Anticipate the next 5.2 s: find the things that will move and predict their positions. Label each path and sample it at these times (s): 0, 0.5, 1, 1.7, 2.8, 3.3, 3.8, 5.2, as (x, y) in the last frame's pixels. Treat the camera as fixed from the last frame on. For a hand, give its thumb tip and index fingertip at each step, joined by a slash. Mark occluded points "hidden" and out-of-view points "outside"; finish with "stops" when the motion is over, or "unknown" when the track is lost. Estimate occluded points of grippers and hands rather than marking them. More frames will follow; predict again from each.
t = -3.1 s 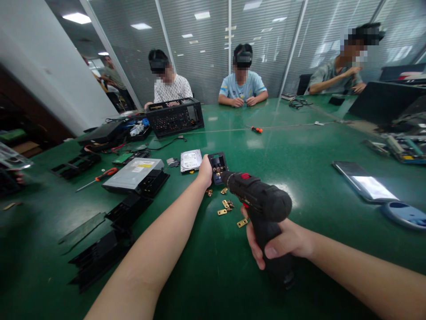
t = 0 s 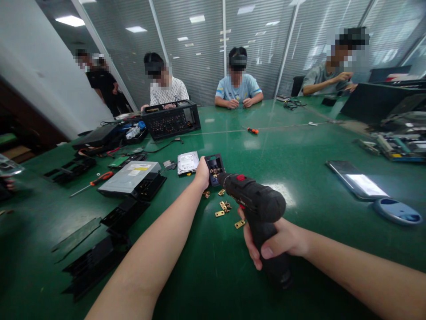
right hand: (263, 265)/(249, 238) (259, 263)/(247, 234) (256, 264)/(246, 234) (257, 263)/(245, 233) (257, 267)/(247, 246) (259, 256)/(246, 242) (242, 230)/(239, 220) (237, 222)/(244, 219)

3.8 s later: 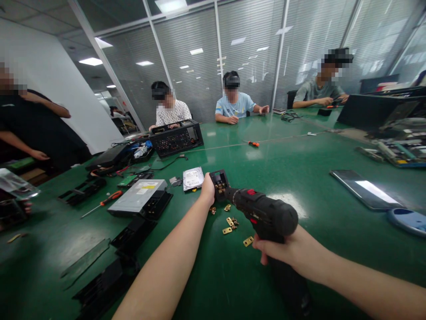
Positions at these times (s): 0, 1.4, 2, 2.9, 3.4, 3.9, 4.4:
right hand: (252, 248)/(249, 237) (247, 240)/(254, 236) (247, 233)/(244, 222) (247, 236)/(253, 235) (248, 238)/(258, 238) (247, 236)/(252, 231) (248, 236)/(257, 236)

